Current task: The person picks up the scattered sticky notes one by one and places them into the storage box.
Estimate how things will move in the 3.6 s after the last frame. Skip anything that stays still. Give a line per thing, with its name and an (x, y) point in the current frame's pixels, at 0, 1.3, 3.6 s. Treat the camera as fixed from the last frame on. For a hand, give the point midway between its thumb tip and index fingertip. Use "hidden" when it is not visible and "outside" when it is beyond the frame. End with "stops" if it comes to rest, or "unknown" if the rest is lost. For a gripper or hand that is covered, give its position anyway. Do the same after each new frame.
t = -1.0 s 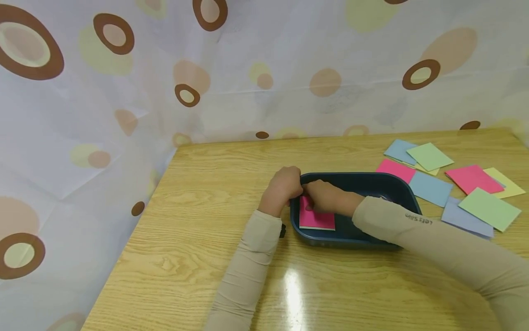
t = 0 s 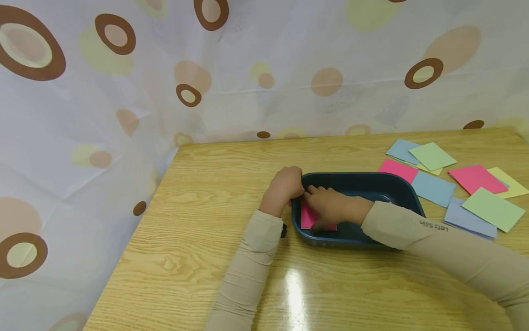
right hand: (311, 213) (355, 148) unknown

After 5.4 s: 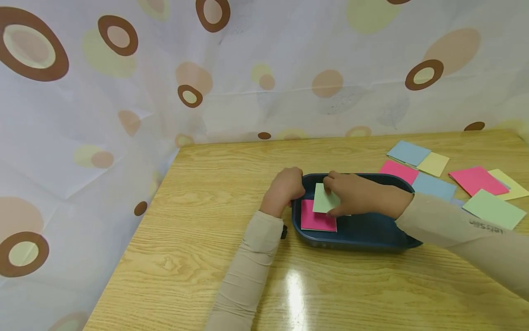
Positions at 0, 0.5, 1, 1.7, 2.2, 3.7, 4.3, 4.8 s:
light green sticky note pad: (328, 199) (312, 212) (311, 214) (310, 216) (315, 215) stops
right hand: (331, 204) (319, 215) (318, 217) (313, 216) (319, 217) (408, 149) stops

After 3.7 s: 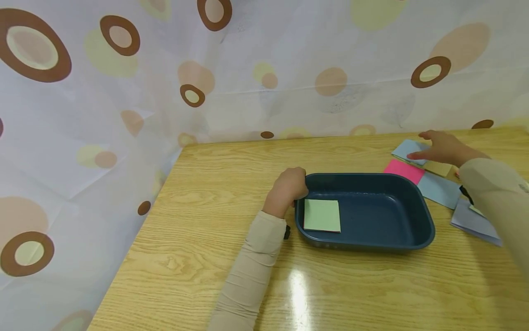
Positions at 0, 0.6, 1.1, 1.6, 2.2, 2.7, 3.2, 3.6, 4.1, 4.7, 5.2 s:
light blue sticky note pad: (411, 152) (411, 151) (410, 148) (402, 143) (371, 145) (343, 162) (328, 190) (321, 206) (317, 213) stops
right hand: (414, 148) (412, 153) (411, 150) (400, 150) (371, 151) (345, 169) (336, 198) (330, 212) (326, 220) stops

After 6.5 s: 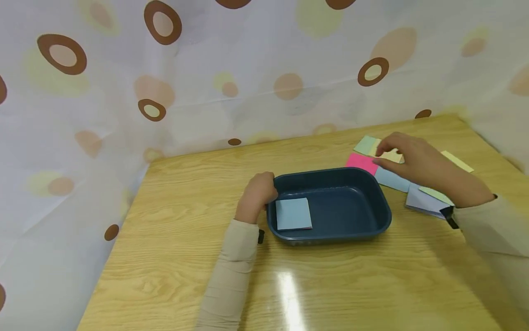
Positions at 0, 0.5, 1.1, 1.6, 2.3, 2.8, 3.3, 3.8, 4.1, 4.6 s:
light green sticky note pad: (437, 195) (437, 195) (432, 187) (429, 185) (429, 174) (382, 165) (323, 190) (302, 200) (291, 207) (286, 212)
right hand: (376, 163) (431, 187) (431, 187) (431, 187) (432, 175) (385, 168) (329, 192) (308, 201) (300, 208) (295, 211)

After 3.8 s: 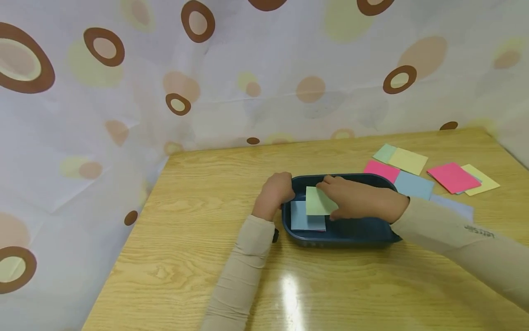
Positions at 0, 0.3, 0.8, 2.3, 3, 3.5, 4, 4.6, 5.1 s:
light green sticky note pad: (321, 201) (309, 208) (302, 212) (303, 215) (309, 213) stops
right hand: (326, 203) (317, 209) (311, 212) (310, 214) (362, 180) (440, 201) (439, 206) (439, 209) (438, 211)

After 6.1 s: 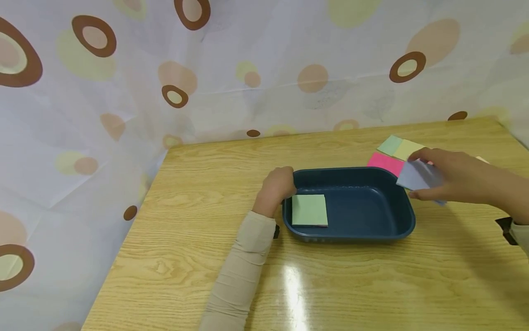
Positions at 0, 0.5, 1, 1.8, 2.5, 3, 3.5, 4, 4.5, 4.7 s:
lavender sticky note pad: (420, 179) (352, 189) (308, 201) (302, 210) (302, 212) (302, 211) (310, 209) stops
right hand: (409, 180) (345, 188) (313, 202) (307, 208) (305, 213) (306, 210) (311, 196) (374, 148) (401, 145) (407, 150)

